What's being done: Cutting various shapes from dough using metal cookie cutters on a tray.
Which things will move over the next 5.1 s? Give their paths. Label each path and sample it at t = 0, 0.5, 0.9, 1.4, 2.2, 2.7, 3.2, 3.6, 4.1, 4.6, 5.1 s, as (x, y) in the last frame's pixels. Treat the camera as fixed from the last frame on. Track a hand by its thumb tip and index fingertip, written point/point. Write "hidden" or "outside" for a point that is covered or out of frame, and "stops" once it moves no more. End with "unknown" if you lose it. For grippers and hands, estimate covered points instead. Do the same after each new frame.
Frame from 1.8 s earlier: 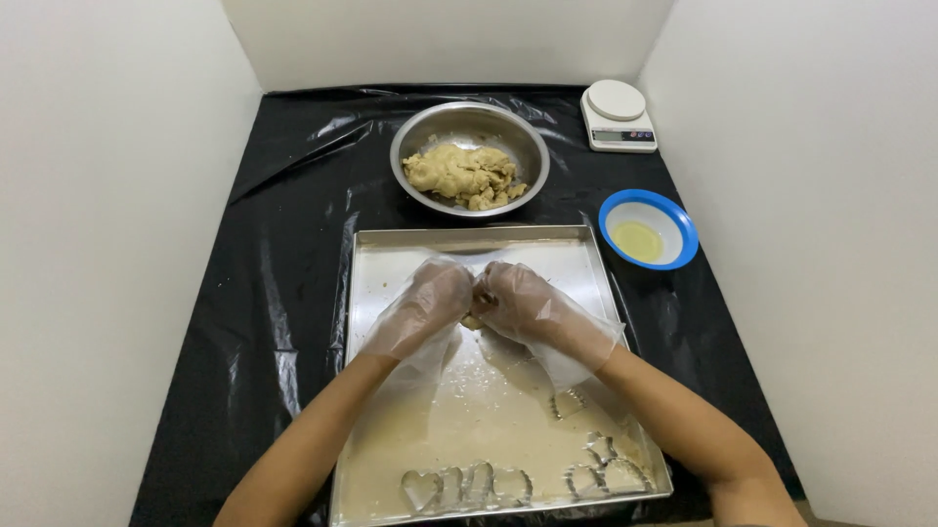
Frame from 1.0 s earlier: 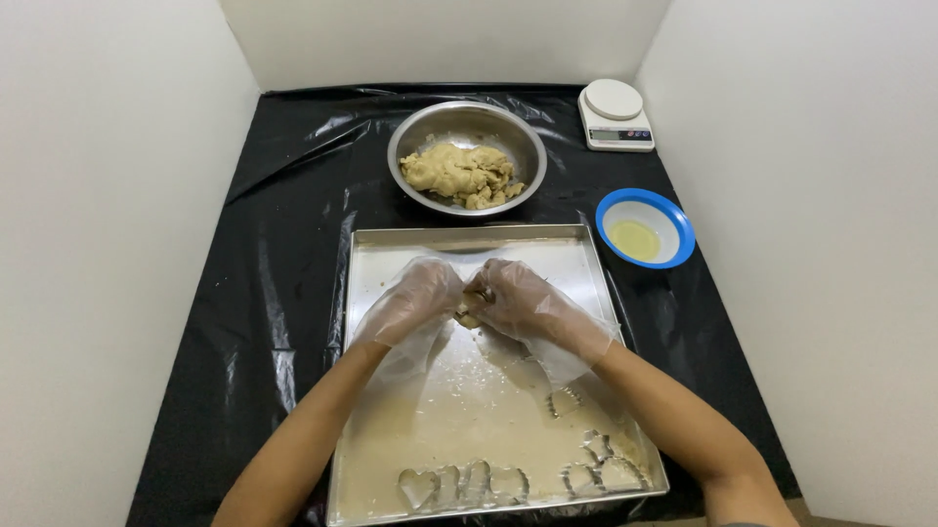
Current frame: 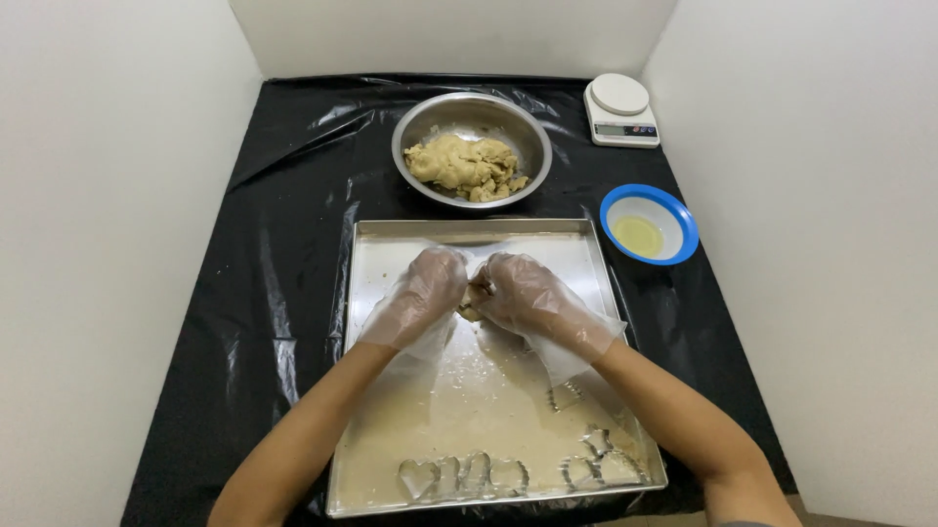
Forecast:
left hand: (495, 289)/(492, 278) (467, 289)/(482, 280) (479, 284)/(490, 281) (471, 273)/(476, 280) (462, 251)/(455, 272) (446, 276)/(452, 270) (465, 298)/(449, 238) (469, 285)/(465, 260) (464, 287)/(464, 282) (474, 300)/(474, 278) (463, 307)/(469, 285)
right hand: (475, 297)/(480, 293) (473, 296)/(476, 292) (476, 295)/(482, 292) (476, 299)/(481, 297) (473, 296)/(481, 291) (471, 298)/(480, 281) (472, 298)/(479, 270) (475, 299)/(478, 271) (497, 304)/(477, 274) (445, 317)/(462, 261) (458, 309)/(473, 277)

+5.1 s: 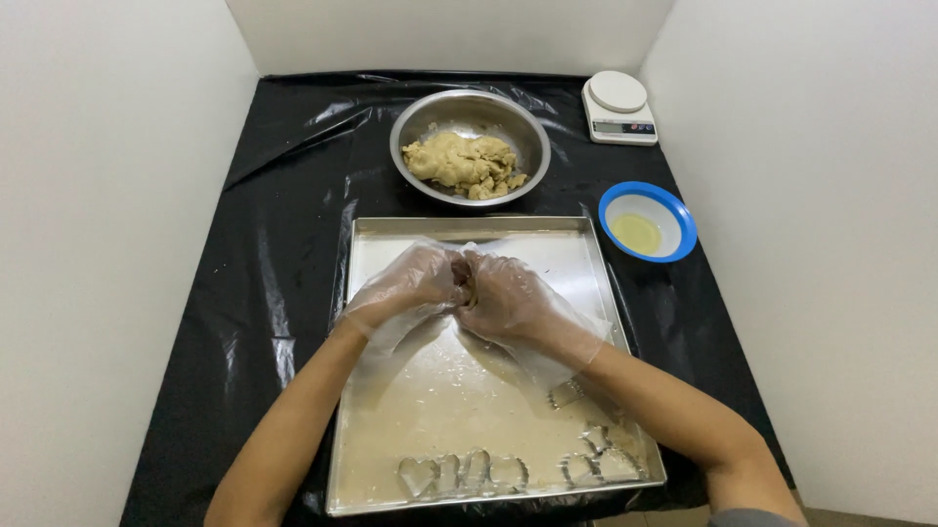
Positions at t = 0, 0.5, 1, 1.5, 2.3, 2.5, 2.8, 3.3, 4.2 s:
small lump of dough: (472, 299) (475, 296) (478, 294) (489, 298) (494, 292) (498, 294) (493, 293) (541, 220) (548, 231)
left hand: (462, 305)/(467, 282) (463, 305)/(468, 288) (485, 307)/(475, 282) (483, 311)/(473, 282) (470, 311)/(460, 279) stops
right hand: (457, 306)/(471, 275) (456, 315)/(462, 273) (470, 317)/(466, 261) (508, 311)/(463, 251) (493, 310)/(485, 282) (499, 307)/(500, 291) (492, 301)/(499, 297) (546, 219)/(533, 204) (540, 199)/(537, 224)

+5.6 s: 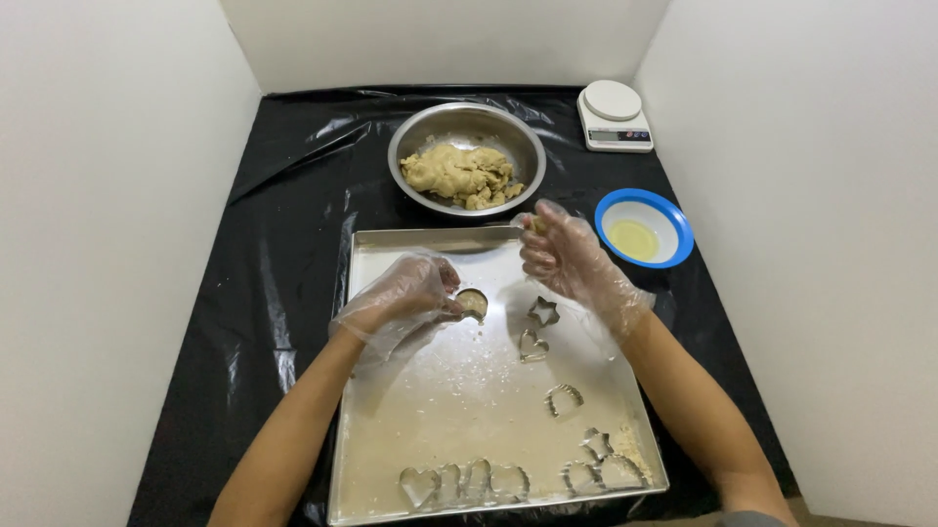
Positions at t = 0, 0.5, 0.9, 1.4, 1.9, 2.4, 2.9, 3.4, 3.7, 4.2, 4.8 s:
small lump of dough: (536, 225) (536, 229) (536, 233) (535, 237) (532, 231) (528, 226) (537, 235) (519, 234) (525, 239) hidden hidden
left hand: (466, 321)/(455, 291) (467, 318)/(455, 292) (464, 319)/(455, 290) (466, 320)/(454, 291) (466, 318)/(454, 291) (464, 300)/(456, 285) (455, 299)/(455, 282) stops
right hand: (539, 206)/(519, 222) (534, 215)/(525, 233) (532, 215)/(539, 244) (536, 210)/(523, 238) (530, 221)/(520, 215) (521, 232)/(506, 216) (541, 211)/(517, 225) (525, 228)/(499, 221) (524, 221)/(511, 228) (521, 236)/(502, 227) (532, 218)/(517, 231)

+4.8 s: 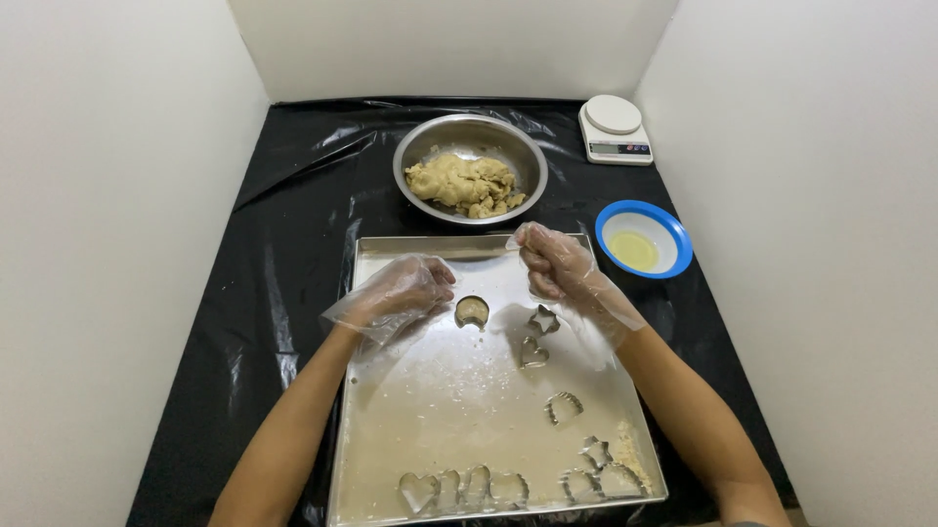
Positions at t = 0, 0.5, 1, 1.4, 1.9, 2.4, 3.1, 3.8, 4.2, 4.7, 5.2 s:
right hand: (533, 226)/(517, 238) (536, 219)/(504, 250) (527, 230)/(518, 250) (532, 220)/(516, 253) (536, 220)/(521, 256) (523, 243)/(540, 260) (523, 235)/(500, 230) (516, 254)/(506, 247) (522, 232)/(495, 233) (539, 228)/(525, 234) (543, 217)/(549, 245)

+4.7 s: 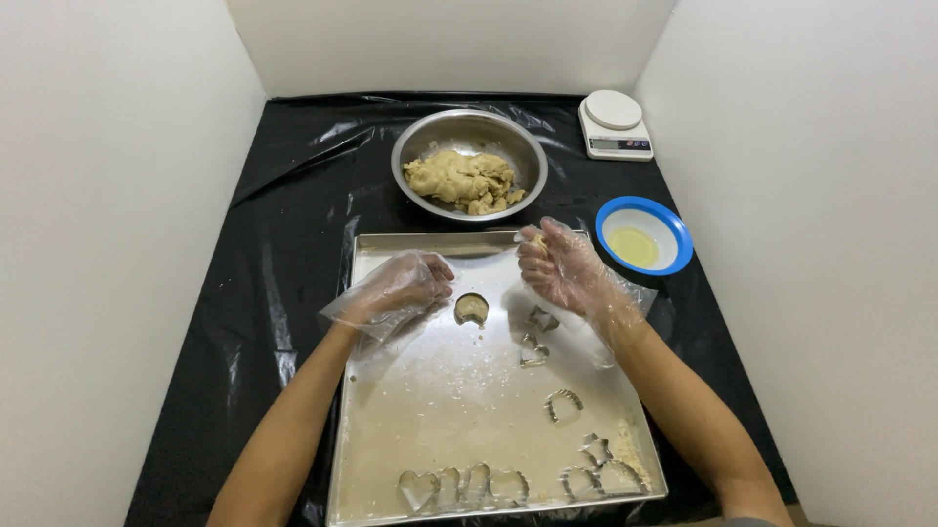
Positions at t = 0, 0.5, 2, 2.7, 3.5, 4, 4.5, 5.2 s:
small lump of dough: (538, 243) hidden (482, 174) hidden hidden hidden hidden hidden
left hand: (453, 296)/(457, 281) (451, 296)/(455, 284) (457, 304)/(465, 291) (465, 297)/(466, 287) (556, 370)/(527, 307) (571, 350)/(559, 348) (549, 370)/(517, 345) (460, 318)/(442, 305)
right hand: (538, 225)/(524, 232) (543, 214)/(548, 243) (516, 145)/(512, 149) (468, 186)/(484, 176) (590, 164)/(623, 118) (608, 162)/(586, 125) (507, 253)/(508, 216) (484, 321)/(494, 305)

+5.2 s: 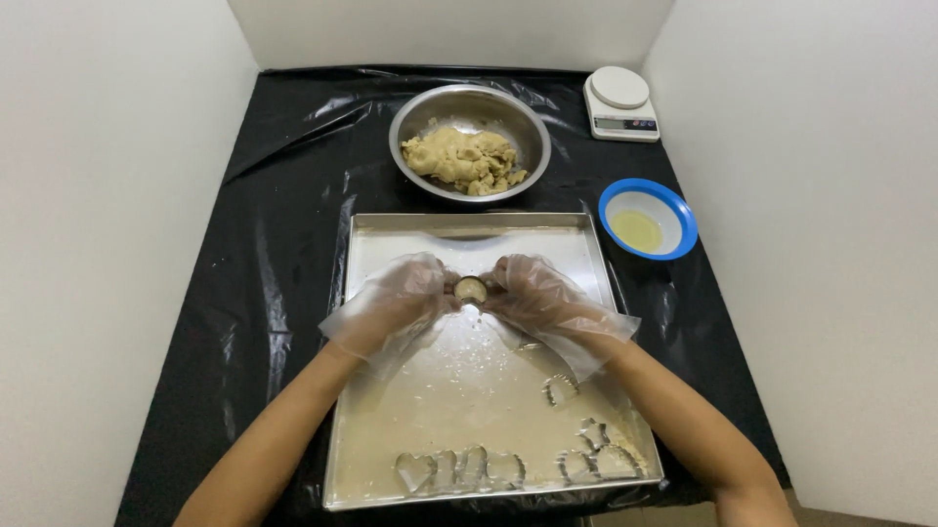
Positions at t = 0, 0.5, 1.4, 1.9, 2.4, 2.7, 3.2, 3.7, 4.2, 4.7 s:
crescent metal cookie cutter: (471, 290) (473, 288) (504, 273) (514, 281) stops
fluted metal cookie cutter: (560, 389) (560, 389) (560, 389) (560, 389) (565, 385) (545, 404) (543, 409) (539, 411) (541, 459) (541, 459)
left hand: (455, 302)/(437, 289) (461, 278)/(459, 283) (468, 285)/(469, 268) (437, 257)/(447, 251) (423, 252)/(442, 253) (425, 251)/(442, 254) (425, 262)/(440, 265) (436, 242)/(442, 254) (397, 247)/(430, 255) (417, 264)/(433, 248)
right hand: (479, 305)/(489, 289) (485, 302)/(493, 284) (504, 284)/(505, 254) (537, 291)/(547, 266) (553, 384)/(567, 392) (544, 396)/(550, 410) (537, 405)/(541, 415) (527, 397)/(535, 404) (541, 411)/(543, 418) (614, 374)/(598, 379)

